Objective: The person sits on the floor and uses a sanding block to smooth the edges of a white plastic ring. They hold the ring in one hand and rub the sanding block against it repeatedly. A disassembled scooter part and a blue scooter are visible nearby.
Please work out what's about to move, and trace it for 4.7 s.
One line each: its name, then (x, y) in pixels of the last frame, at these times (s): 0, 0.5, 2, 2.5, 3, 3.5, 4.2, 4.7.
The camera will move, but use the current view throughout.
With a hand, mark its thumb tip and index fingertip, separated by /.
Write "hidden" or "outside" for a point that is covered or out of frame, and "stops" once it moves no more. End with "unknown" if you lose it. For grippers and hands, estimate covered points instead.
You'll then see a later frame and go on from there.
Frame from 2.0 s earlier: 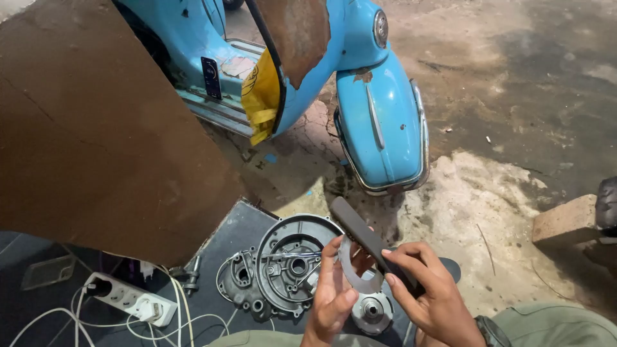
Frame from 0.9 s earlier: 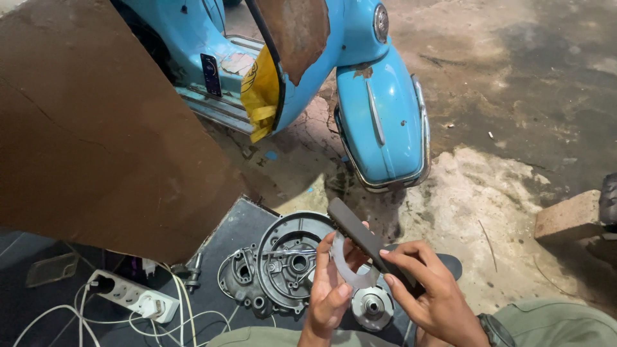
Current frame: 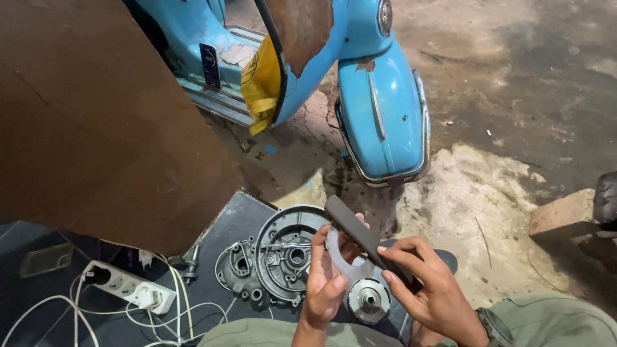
dark gray sanding block: (369, 241) (378, 232) (369, 243) (370, 242) (383, 231) (370, 242) (370, 241) (368, 236)
left hand: (344, 286)/(333, 223) (345, 291)/(340, 228) (343, 279)/(341, 224) (346, 277)/(345, 227) (337, 272)/(341, 221) (344, 276)/(342, 227) (346, 277)/(349, 229) (343, 267)/(338, 222)
right hand: (388, 278)/(379, 254) (396, 270)/(392, 246) (391, 276)/(382, 256) (392, 275)/(383, 255) (403, 267)/(397, 246) (391, 274)/(381, 255) (390, 274)/(382, 256) (391, 268)/(383, 248)

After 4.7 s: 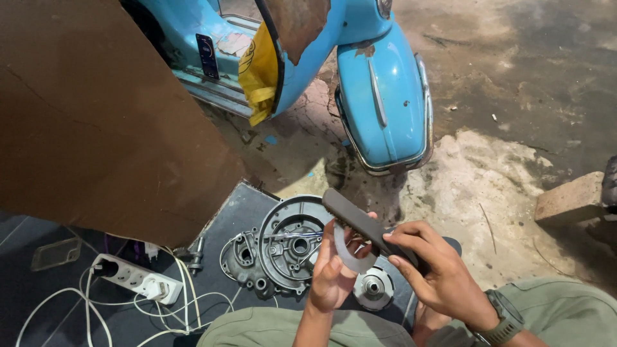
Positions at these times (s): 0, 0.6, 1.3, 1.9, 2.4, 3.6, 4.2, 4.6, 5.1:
white plastic ring: (356, 244) (363, 247) (353, 242) (359, 244) (360, 240) (203, 238) (207, 242) (194, 246) outside
dark gray sanding block: (370, 229) (373, 226) (376, 227) (369, 231) (370, 226) (331, 179) stops
gray metal engine casing: (286, 246) (286, 246) (286, 246) (286, 246) (286, 246) (285, 233) stops
white charging cable: (92, 312) (92, 312) (92, 312) (92, 312) (92, 312) (92, 312) (92, 312) (92, 312) (88, 339)
left hand: (345, 260)/(340, 215) (348, 264)/(351, 217) (335, 259)/(334, 217) (344, 259)/(347, 217) (343, 252)/(346, 212) (201, 237)/(216, 245) (206, 230)/(228, 240) (178, 236)/(200, 248) outside
right hand: (393, 261)/(385, 241) (396, 259)/(388, 241) (398, 260)/(392, 238) (392, 263)/(384, 243) (391, 258)/(382, 238) (337, 196)/(340, 191) (335, 194)/(339, 193) (337, 193)/(341, 192) (340, 193)/(338, 194)

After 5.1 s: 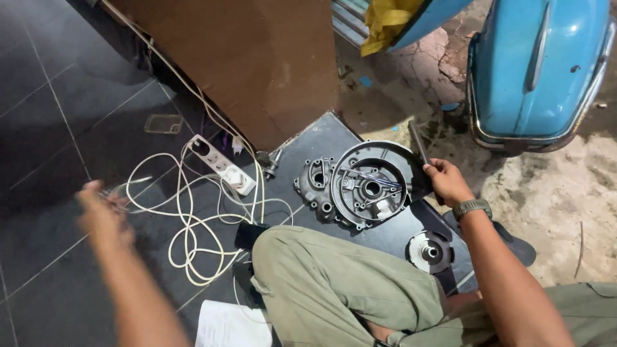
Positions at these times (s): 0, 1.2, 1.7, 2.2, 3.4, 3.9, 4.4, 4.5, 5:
white plastic ring: (109, 197) (217, 192) (263, 208) hidden (274, 177) (259, 186) (248, 191) stops
dark gray sanding block: (422, 150) (418, 143) (418, 144) (421, 145) (406, 131) (381, 116) (368, 111) (369, 111) (379, 110)
gray metal engine casing: (361, 186) (357, 183) (358, 183) (359, 182) (346, 175) (325, 164) (311, 164) stops
white power strip: (222, 165) (192, 168) (197, 180) stops
white charging cable: (185, 218) (166, 224) stops
black smartphone: (251, 236) (251, 236) (251, 236) (242, 252) (226, 274) stops
left hand: (89, 189)/(98, 180) (199, 168)/(212, 180) (260, 195)/(268, 200) (280, 224)/(271, 238) (269, 170)/(280, 174) (248, 175)/(263, 178) (233, 179)/(248, 180) (232, 180)/(247, 181) (231, 186)/(246, 183)
right hand: (429, 166)/(424, 166) (420, 162)/(426, 159) (421, 162)/(428, 158) (423, 162)/(427, 159) (407, 147)/(415, 145) (382, 132)/(387, 131) (369, 128)/(375, 126) (367, 128)/(374, 126) (379, 130)/(385, 126)

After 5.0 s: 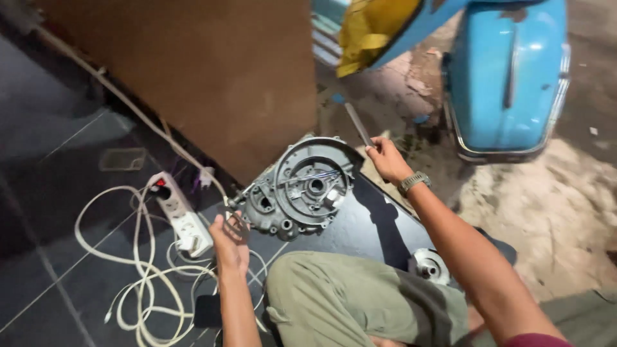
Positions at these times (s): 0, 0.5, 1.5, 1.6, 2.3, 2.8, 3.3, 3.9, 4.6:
white plastic ring: (234, 223) (364, 226) (346, 228) (347, 226) (390, 179) (424, 166) (433, 171) stops
dark gray sanding block: (362, 131) (423, 207) (377, 199) (372, 196) (426, 160) (453, 157) (451, 166) (458, 167) (457, 169)
round metal crankshaft part: (429, 267) (429, 267) (390, 241) (387, 236) (422, 195) (478, 128) stops
left hand: (216, 216)/(231, 211) (357, 214)/(372, 216) (321, 226)/(359, 207) (323, 225)/(359, 207) (367, 177)/(402, 162) (401, 164)/(434, 150) (412, 170)/(435, 149) (417, 173)/(438, 154) (416, 172)/(440, 155)
right hand: (365, 151)/(369, 146) (429, 241)/(441, 225) (384, 235)/(398, 208) (381, 232)/(395, 206) (431, 184)/(436, 177) (463, 183)/(463, 159) (470, 189)/(474, 166) stops

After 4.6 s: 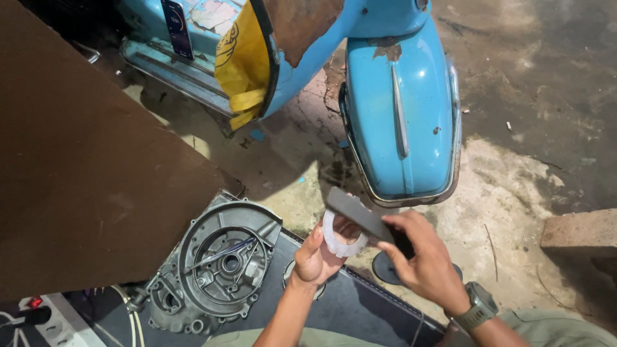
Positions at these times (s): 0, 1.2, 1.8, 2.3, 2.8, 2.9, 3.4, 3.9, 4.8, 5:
white plastic ring: (346, 230) (325, 234) (323, 233) (327, 236) (324, 235) (327, 237) (322, 236) (320, 235) stops
dark gray sanding block: (367, 220) (357, 223) (356, 221) (354, 223) (361, 220) (356, 222) stops
left hand: (322, 236)/(349, 203) (300, 246)/(324, 216) (312, 239)/(321, 217) (318, 236)/(328, 231) (312, 231)/(319, 225) (317, 233)/(324, 227) (309, 231)/(318, 226) (307, 230)/(315, 223) stops
right hand: (383, 245)/(385, 219) (373, 249)/(371, 227) (379, 249)/(370, 226) (378, 248)/(369, 227) (379, 240)/(373, 224) (373, 243)/(368, 226) (376, 241)/(370, 225) (370, 242)/(364, 227) (375, 246)/(366, 225) (375, 245)/(365, 226)

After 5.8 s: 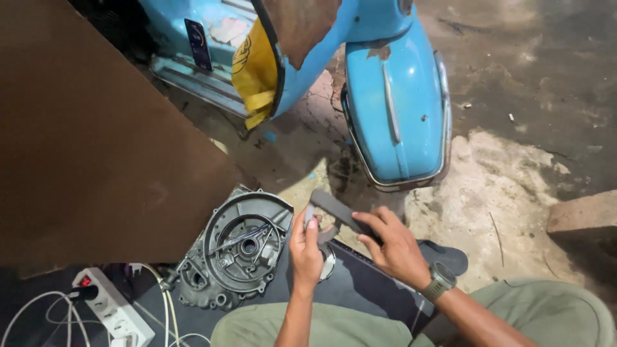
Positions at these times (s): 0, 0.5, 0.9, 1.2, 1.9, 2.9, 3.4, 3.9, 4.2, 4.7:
white plastic ring: (323, 222) (321, 245) (323, 244) (321, 244) (319, 243) (315, 242) (316, 243) (317, 251) (318, 247) (318, 244)
dark gray sanding block: (346, 215) (344, 239) (342, 244) (339, 241) (337, 238) (339, 240) (338, 240) (336, 246) (337, 244) (340, 240)
left hand: (314, 222)/(315, 205) (316, 253)/(323, 238) (318, 256)/(317, 239) (316, 252)/(309, 233) (314, 250)/(307, 232) (310, 249)/(303, 231) (311, 250)/(306, 233) (314, 257)/(317, 244) stops
right hand: (360, 238)/(356, 215) (364, 263)/(357, 240) (360, 268)/(353, 245) (355, 264)/(351, 244) (351, 265)/(347, 250) (352, 267)/(348, 250) (354, 265)/(349, 247) (357, 274)/(347, 252) (357, 271)/(348, 250) (361, 266)/(351, 245)

